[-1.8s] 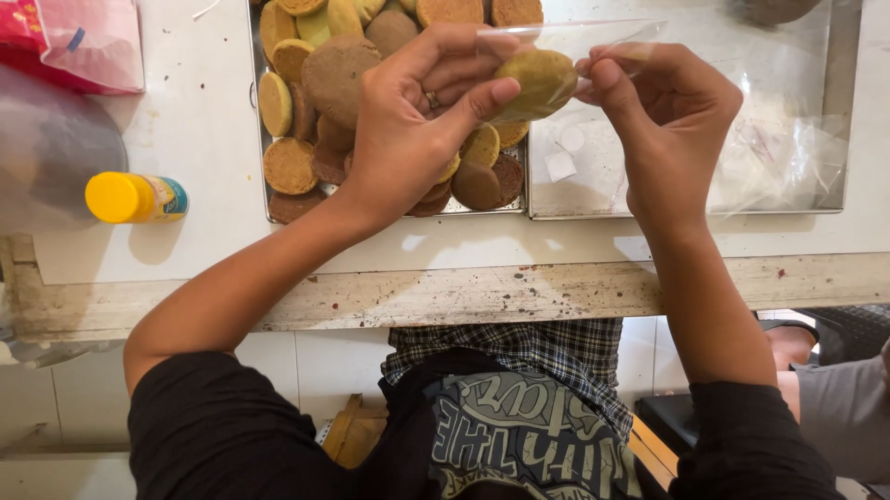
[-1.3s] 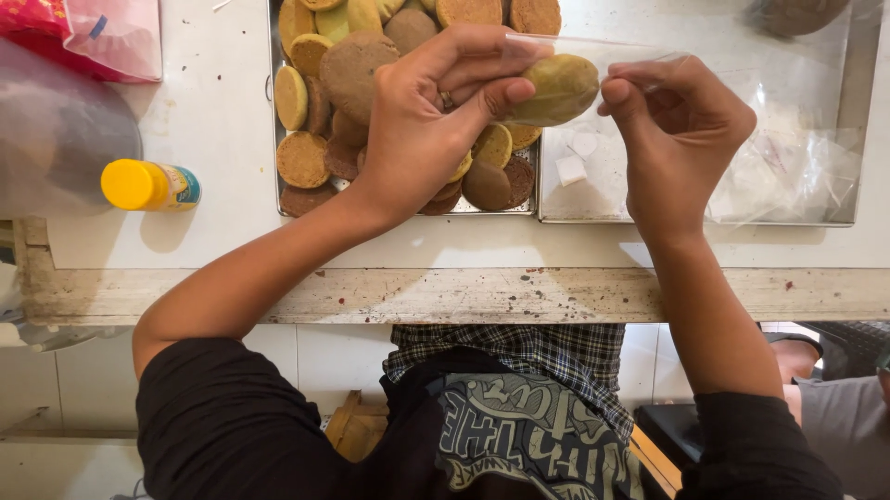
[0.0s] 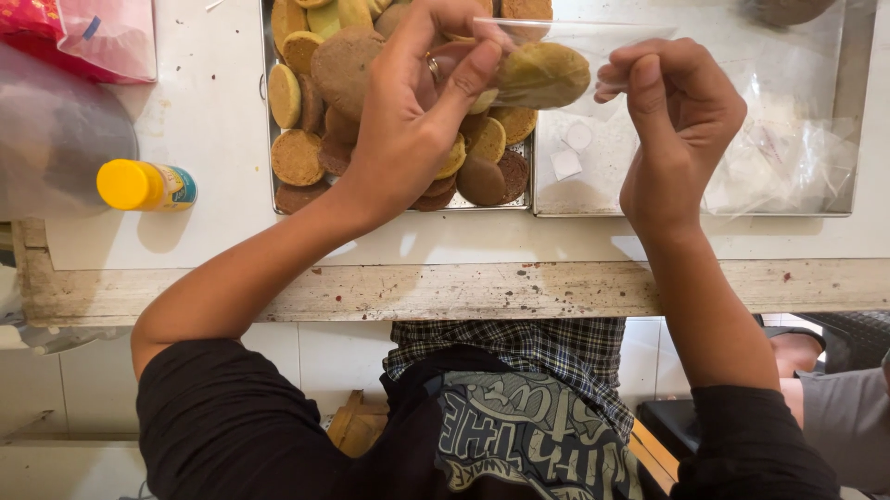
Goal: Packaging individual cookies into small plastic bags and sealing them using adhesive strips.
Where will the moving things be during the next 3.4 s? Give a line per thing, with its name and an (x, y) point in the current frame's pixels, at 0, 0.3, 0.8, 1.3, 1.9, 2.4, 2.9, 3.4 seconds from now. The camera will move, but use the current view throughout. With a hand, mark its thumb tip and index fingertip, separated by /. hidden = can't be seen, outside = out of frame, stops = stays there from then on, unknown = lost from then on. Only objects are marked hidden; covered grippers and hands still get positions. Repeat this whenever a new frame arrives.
green cookie: (542, 75) (527, 74) (555, 116) (810, 7) (566, 140) (560, 139) (561, 144) (552, 133)
clear plastic bag: (563, 65) (540, 61) (564, 116) (807, 10) (574, 129) (572, 125) (571, 129) (574, 133)
left hand: (491, 50)/(492, 42) (486, 43)/(489, 42) (534, 108)/(535, 107) (551, 132)/(554, 78) (578, 175)/(588, 116) (571, 161)/(570, 113) (573, 172)/(577, 117) (564, 169)/(569, 112)
right hand: (641, 58)/(618, 62) (641, 61)/(638, 26) (539, 131)/(565, 106) outside (556, 174)/(627, 74) (583, 161)/(606, 152) (607, 142)/(623, 151) (672, 117)/(664, 139)

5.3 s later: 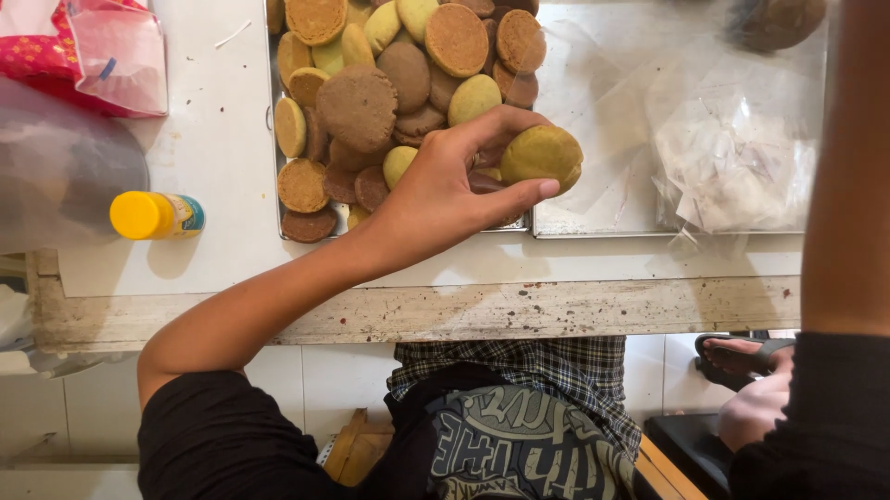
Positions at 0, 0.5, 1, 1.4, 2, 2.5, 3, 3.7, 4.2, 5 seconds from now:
green cookie: (541, 158) (545, 161) (544, 164) (543, 168) (538, 161) (538, 160) (538, 162) (549, 165) (543, 165) (556, 168)
white printed label: hidden (660, 67) (625, 82) (594, 106) (594, 144) (573, 163) (548, 160) (552, 168) (549, 176) (557, 181)
left hand: (554, 188)/(552, 145) (559, 191)/(570, 133) (555, 193)/(576, 136) (557, 194)/(576, 139) (554, 188)/(568, 125) (558, 189)/(570, 122) (559, 191)/(571, 126) (558, 198)/(567, 128) (563, 195)/(575, 125) (548, 160)/(562, 129)

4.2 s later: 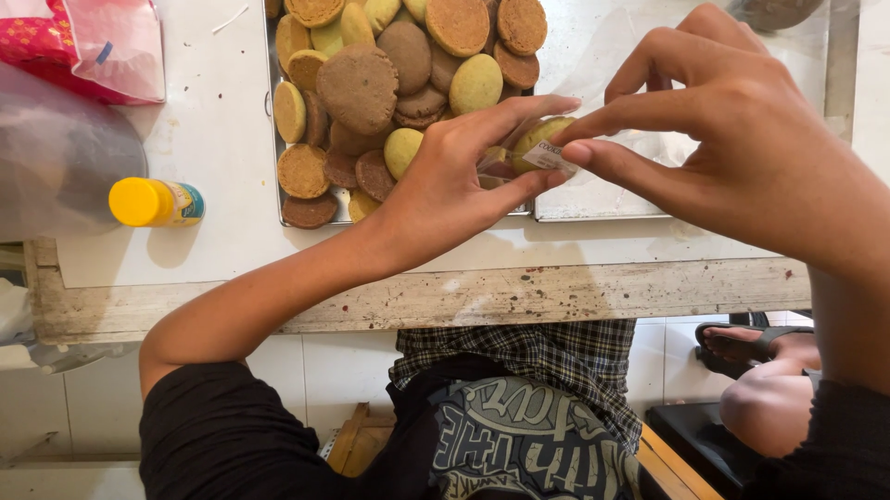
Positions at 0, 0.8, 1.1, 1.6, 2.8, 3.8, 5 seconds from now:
green cookie: (545, 146) (558, 147) (561, 140) (565, 147) (558, 146) (549, 145) (546, 162)
clear plastic bag: (562, 139) (574, 123) (576, 113) (576, 138) (571, 137) (563, 141) (560, 164)
white printed label: (551, 157) (560, 160) (554, 157) (561, 155) (558, 162) (545, 160) (537, 177)
left hand: (565, 175)/(577, 104) (551, 138)/(564, 107) (532, 118)/(566, 110) (507, 119)/(548, 120) (548, 147)/(548, 111) (567, 166)/(545, 85) (566, 194)/(553, 83)
right hand: (573, 159)/(576, 141) (605, 113)/(614, 99) (615, 112)/(642, 106) (623, 121)/(639, 107) (616, 143)/(635, 78) (593, 126)/(592, 118) (560, 196)/(577, 133)

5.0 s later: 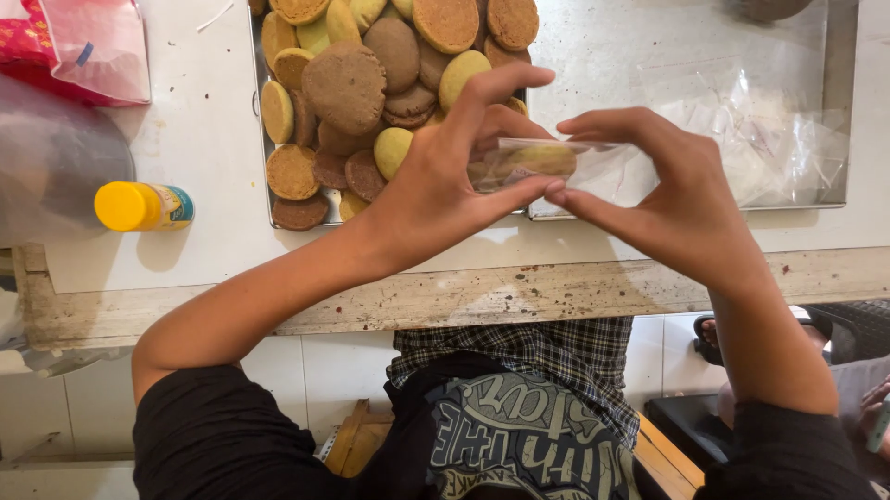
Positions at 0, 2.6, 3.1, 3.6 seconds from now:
green cookie: (537, 161) (780, 62) stops
clear plastic bag: (551, 162) hidden hidden (772, 49)
white printed label: (528, 176) (786, 55) stops
left hand: (558, 193)/(541, 80) (553, 177)/(531, 63) (548, 176)/(527, 66) (555, 172)/(534, 63)

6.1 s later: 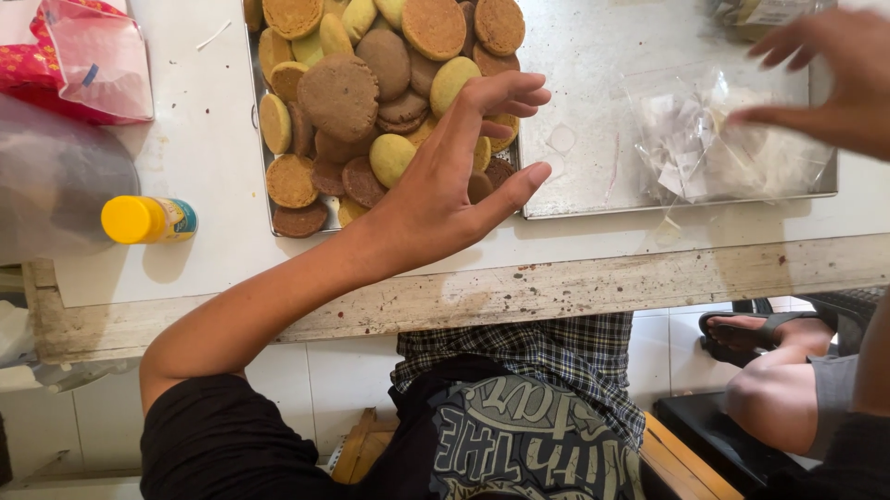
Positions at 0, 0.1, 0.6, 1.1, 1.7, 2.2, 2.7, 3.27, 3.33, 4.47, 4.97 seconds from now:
clear plastic bag: hidden hidden (672, 68) (603, 121) (531, 140) (517, 141) (518, 143) (524, 136) (524, 137) (559, 125) (546, 133)
left hand: (543, 171)/(536, 84) (545, 171)/(538, 85) (542, 167)/(534, 78) (526, 143)/(497, 53) (517, 141)/(535, 101) (502, 153)/(525, 120) (507, 162)/(528, 123) (508, 159)/(529, 113) (507, 160)/(528, 117) (495, 137)/(517, 93) (507, 132)/(521, 83)
right hand: (731, 118)/(764, 44) (695, 131)/(722, 60) (702, 53)/(707, 24) (654, 101)/(650, 90) (540, 134)/(557, 114) (521, 118)/(515, 108) (535, 115)/(528, 118) (523, 121)/(533, 114) (528, 120)/(527, 115) (870, 119)/(872, 59) unknown

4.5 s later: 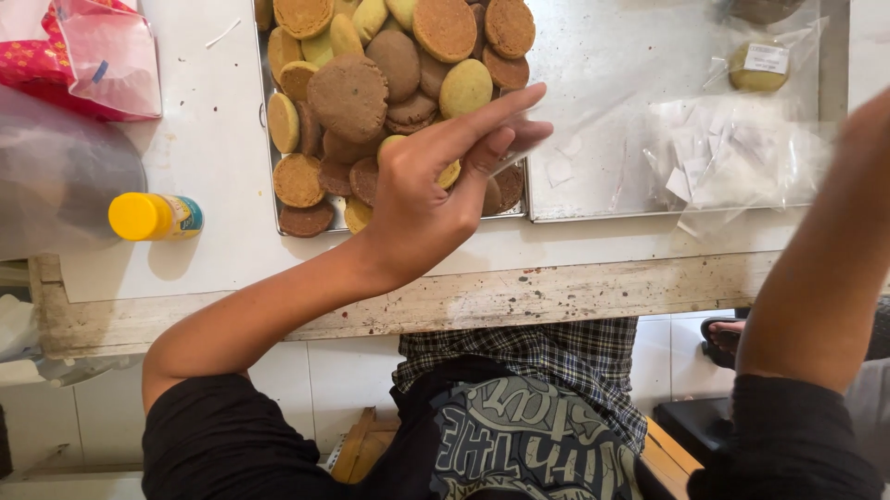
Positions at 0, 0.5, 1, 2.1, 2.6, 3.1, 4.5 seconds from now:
clear plastic bag: (577, 128) (563, 136) (573, 133) (588, 141) (476, 70) (479, 71) (524, 162)
brown cookie: (488, 196) (488, 196) (488, 196) (488, 196) (488, 196) (488, 196) (670, 90)
left hand: (512, 139)/(536, 95) (524, 134)/(540, 86) (535, 143)/(537, 101) (551, 171)/(538, 146) (486, 107)/(450, 85) (495, 111)/(461, 89) (539, 181)/(523, 158)

